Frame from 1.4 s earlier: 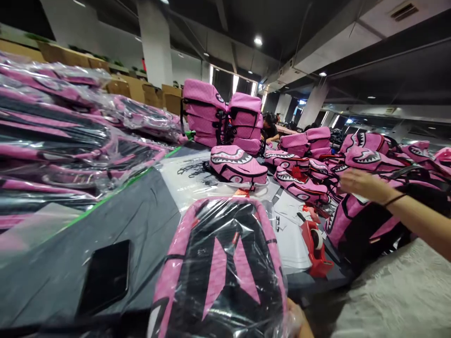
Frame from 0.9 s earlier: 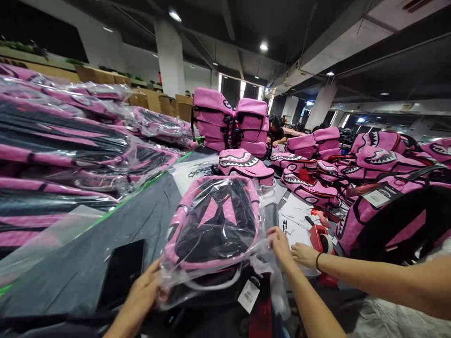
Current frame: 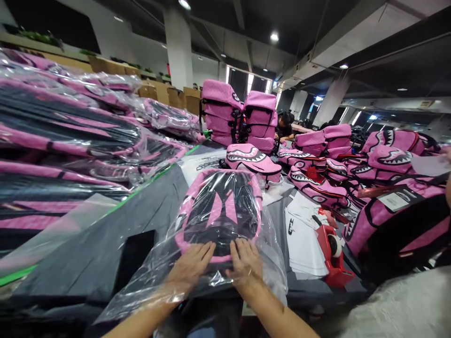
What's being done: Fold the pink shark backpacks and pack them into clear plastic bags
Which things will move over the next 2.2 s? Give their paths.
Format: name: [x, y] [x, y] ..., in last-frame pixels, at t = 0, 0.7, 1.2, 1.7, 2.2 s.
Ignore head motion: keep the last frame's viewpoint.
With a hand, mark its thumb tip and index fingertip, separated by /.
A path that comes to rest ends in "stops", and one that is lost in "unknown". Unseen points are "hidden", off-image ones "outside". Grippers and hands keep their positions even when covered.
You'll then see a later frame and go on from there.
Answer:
left hand: [204, 259]/[216, 247] [222, 265]/[226, 254] [255, 297]/[248, 291] [264, 296]/[258, 302] [256, 303]/[262, 301]
right hand: [226, 269]/[228, 244] [244, 282]/[247, 252] [277, 294]/[269, 271] unknown

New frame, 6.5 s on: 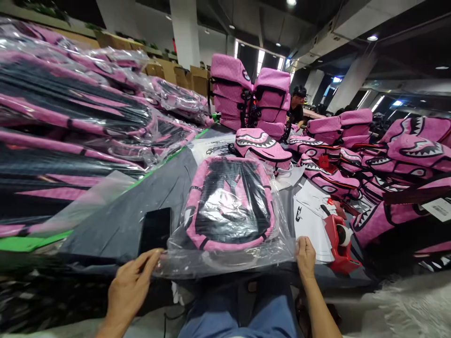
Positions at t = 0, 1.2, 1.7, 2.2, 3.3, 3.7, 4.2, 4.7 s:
clear plastic bag: [230, 221] hidden hidden hidden [233, 213] [237, 211] stops
strip of clear tape: hidden [355, 256] [351, 255] [302, 251] [248, 234] hidden hidden hidden
strip of clear tape: hidden hidden hidden hidden hidden hidden [356, 258] [363, 267]
right hand: [301, 232]/[297, 242] [357, 250]/[356, 258] [355, 250]/[358, 260] [304, 263]/[305, 275] [241, 252]/[249, 238] [330, 244]/[328, 242] [358, 254]/[358, 260] [366, 261]/[367, 268]

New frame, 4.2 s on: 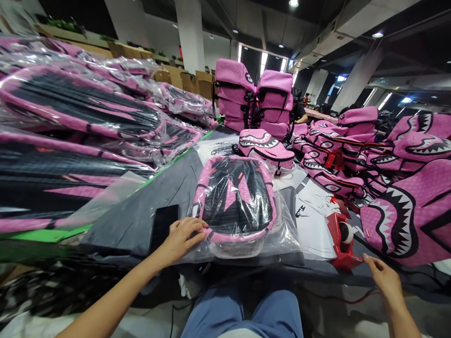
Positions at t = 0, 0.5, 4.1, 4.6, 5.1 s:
pink shark backpack: [265, 148] [265, 148] [263, 148] [261, 173] [257, 223]
strip of clear tape: [359, 257] [366, 266] hidden hidden hidden
right hand: [361, 253]/[361, 260] [369, 260]/[370, 268] [258, 155]/[259, 155] unknown

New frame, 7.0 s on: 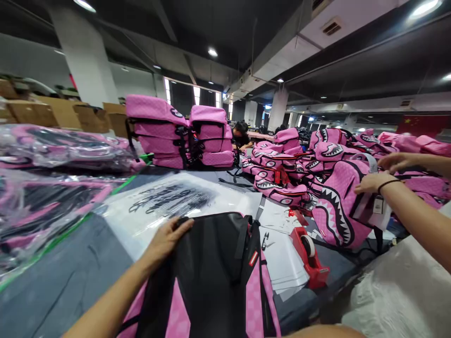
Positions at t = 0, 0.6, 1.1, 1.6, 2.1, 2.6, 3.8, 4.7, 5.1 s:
pink shark backpack: [208, 286] [205, 278] [204, 283] [223, 294] [207, 294] [207, 282] [208, 314] [205, 303] [194, 330]
left hand: [193, 221]/[185, 230] [248, 233]/[253, 229] [249, 234]/[251, 232] [206, 227]/[221, 211] [243, 245]/[246, 253] unknown

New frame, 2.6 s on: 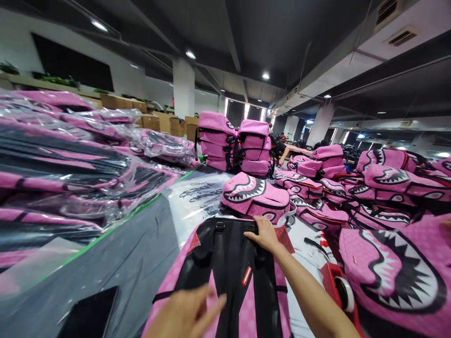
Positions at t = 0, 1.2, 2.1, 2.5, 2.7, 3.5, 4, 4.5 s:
pink shark backpack: [225, 286] [221, 318] [219, 304] [209, 330] [209, 322] [215, 319] [213, 302] [209, 268]
right hand: [244, 234]/[250, 218] [239, 243]/[243, 239] [246, 253]/[244, 242] [220, 307]/[219, 285] [220, 303]/[220, 281] outside [239, 255]/[232, 251] [213, 215]/[210, 216]

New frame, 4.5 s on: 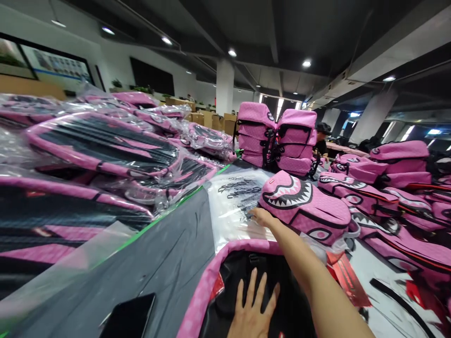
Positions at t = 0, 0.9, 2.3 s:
pink shark backpack: [254, 300] [244, 303] outside
clear plastic bag with black print: [236, 202] [240, 202] [196, 256]
left hand: [277, 323]/[279, 285] [286, 334]/[280, 282] unknown
right hand: [252, 218]/[248, 218] [259, 202]/[258, 208] [198, 319]/[213, 307]

